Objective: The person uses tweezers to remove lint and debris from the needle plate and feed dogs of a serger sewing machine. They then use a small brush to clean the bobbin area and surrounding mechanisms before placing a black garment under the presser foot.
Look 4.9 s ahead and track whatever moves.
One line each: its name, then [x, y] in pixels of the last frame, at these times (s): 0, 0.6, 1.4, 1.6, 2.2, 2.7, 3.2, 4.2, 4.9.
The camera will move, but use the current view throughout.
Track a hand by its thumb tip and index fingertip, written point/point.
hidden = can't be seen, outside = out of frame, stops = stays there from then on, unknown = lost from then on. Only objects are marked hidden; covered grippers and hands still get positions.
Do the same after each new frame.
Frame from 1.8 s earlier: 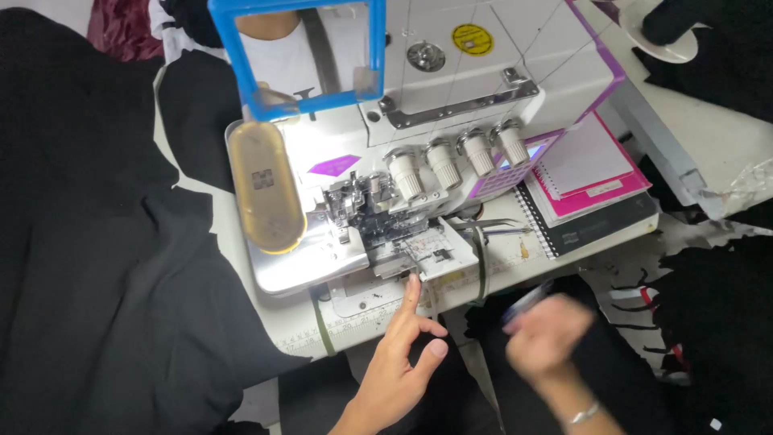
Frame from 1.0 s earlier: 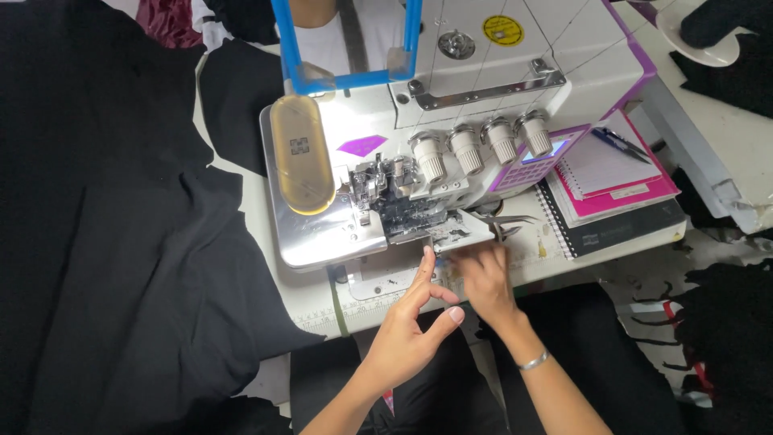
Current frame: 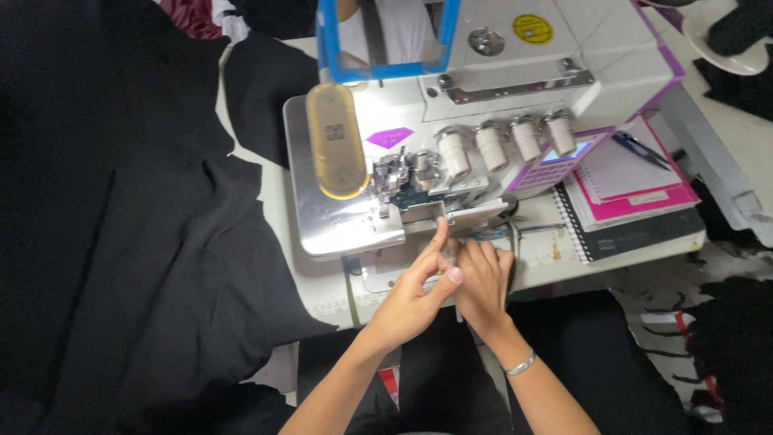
metal tweezers: [506, 272] [476, 353] [534, 259] [468, 256] [433, 219] [437, 225] [440, 239] [452, 285] [477, 229]
white hinged serger front cover: [469, 217] [474, 224] [461, 261] stops
left hand: [461, 272]/[460, 282] [441, 272]/[433, 293] unknown
right hand: [442, 262]/[456, 256] [569, 368]/[559, 380] [538, 266]/[522, 250] [476, 272]/[476, 261] [440, 238]/[446, 231] [445, 244]/[449, 243] [451, 265]/[448, 263] [461, 318]/[465, 298] [490, 237]/[501, 232]

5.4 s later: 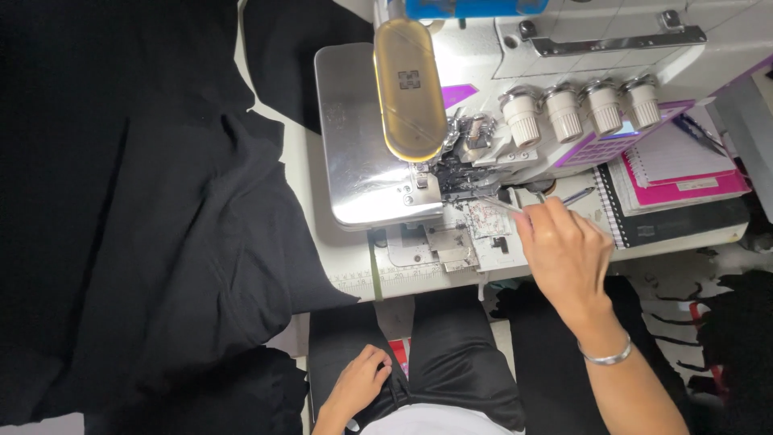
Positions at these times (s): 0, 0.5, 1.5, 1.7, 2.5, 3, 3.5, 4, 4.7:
metal tweezers: [505, 207] [518, 189] [460, 213] [486, 219] [485, 231] [494, 201] [470, 203] [449, 212] [475, 230]
right hand: [513, 213]/[528, 219] [564, 191]/[544, 205] [473, 206]/[466, 215] [522, 214]/[515, 230] [490, 224]/[495, 229] [529, 188]/[532, 212] [471, 204]/[477, 211] [451, 213]/[457, 214] [480, 227]/[486, 234]

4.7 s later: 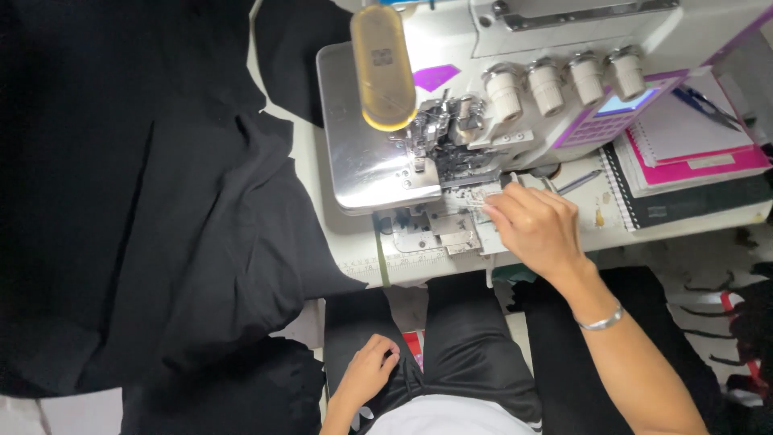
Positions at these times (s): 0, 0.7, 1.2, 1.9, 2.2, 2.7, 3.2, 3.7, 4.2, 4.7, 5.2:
metal tweezers: [478, 203] [435, 256] [493, 277] [550, 270] [579, 250] [526, 221] [514, 219] [508, 205] [484, 194] [461, 198] [415, 253]
left hand: [396, 353]/[396, 359] [392, 351]/[393, 355] [344, 316]/[344, 306] [412, 366]/[417, 368] [414, 362]/[420, 364] [419, 319]/[429, 318] [415, 350]/[422, 351] [413, 352]/[417, 353] [394, 341]/[398, 334] [395, 343]/[400, 340] [392, 345]/[397, 341]
right hand: [483, 200]/[490, 206] [445, 270]/[446, 271] [510, 290]/[503, 277] [555, 278]/[554, 274] [576, 266]/[570, 259] [552, 220]/[547, 221] [537, 216]/[533, 219] [530, 211]/[529, 207] [498, 192]/[495, 194] [470, 193]/[465, 195] [431, 268]/[432, 261]

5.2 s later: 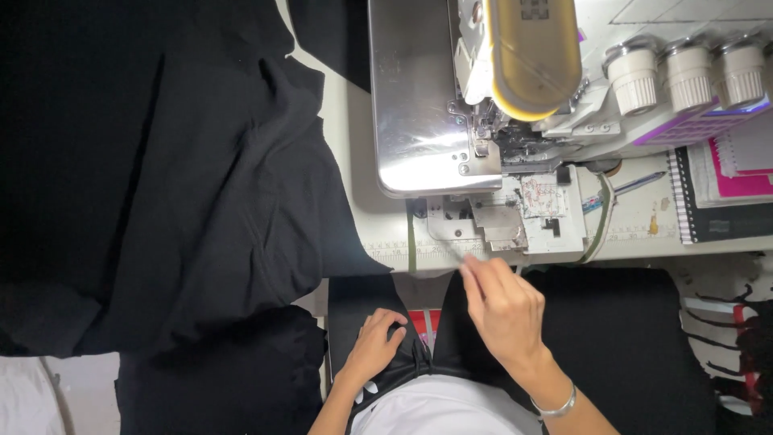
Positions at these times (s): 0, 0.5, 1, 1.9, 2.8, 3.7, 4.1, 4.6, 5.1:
metal tweezers: [449, 248] [454, 221] [478, 239] [456, 215] [488, 248] [545, 172] [610, 236] [499, 210] [373, 205]
metal presser foot with swing arm: [478, 126] [478, 126] [478, 126] [478, 126] [478, 126] [478, 126] [478, 126] [453, 92] [410, 37]
left hand: [402, 330]/[406, 326] [400, 333]/[404, 327] [397, 334]/[401, 329] [395, 335]/[399, 331] [409, 338]/[413, 334] [446, 330]/[450, 334] [387, 239]/[405, 257] outside outside
right hand: [466, 266]/[468, 259] [508, 210]/[483, 228] [497, 263]/[503, 275] [496, 199]/[485, 234] [514, 260]/[524, 255] [556, 182]/[559, 178] [577, 202]/[586, 200] [486, 174]/[495, 148] [390, 158]/[376, 129]

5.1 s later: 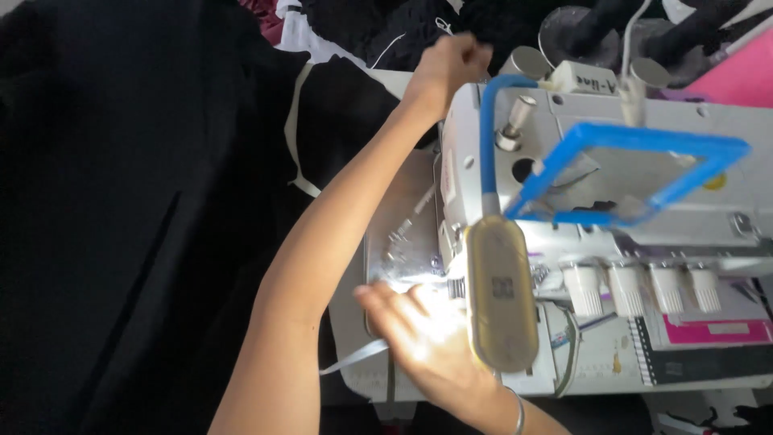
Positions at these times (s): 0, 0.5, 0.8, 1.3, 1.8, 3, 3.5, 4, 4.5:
metal tweezers: [358, 356] outside outside outside outside [523, 334] [513, 336] [500, 332] [501, 333]
metal presser foot with swing arm: [401, 234] [395, 286] stops
left hand: [488, 49]/[479, 72] [438, 287]/[427, 260] [451, 272]/[448, 267] [441, 289]/[429, 264] [435, 297]/[449, 315] unknown
right hand: [376, 308]/[365, 284] [420, 424]/[424, 425] outside outside/[467, 431] [474, 434]/[470, 428] [522, 350]/[520, 327] [514, 346]/[516, 333] [504, 341]/[506, 330] [513, 345]/[509, 334]

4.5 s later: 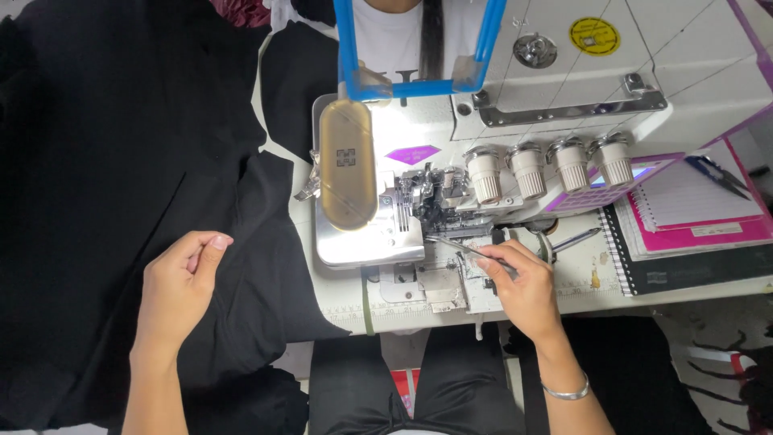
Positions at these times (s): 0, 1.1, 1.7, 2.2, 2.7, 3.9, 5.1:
metal tweezers: [471, 251] [463, 240] [477, 273] [493, 271] [474, 236] [493, 257] [457, 226]
left hand: [220, 243]/[229, 245] [116, 236]/[120, 240] [134, 240]/[137, 241] [114, 241]/[117, 242] unknown
right hand: [483, 260]/[480, 252] [475, 251]/[477, 241] [482, 274]/[476, 272] [500, 290]/[495, 273] [478, 253]/[479, 234] [498, 271]/[492, 254] [470, 241]/[472, 240]

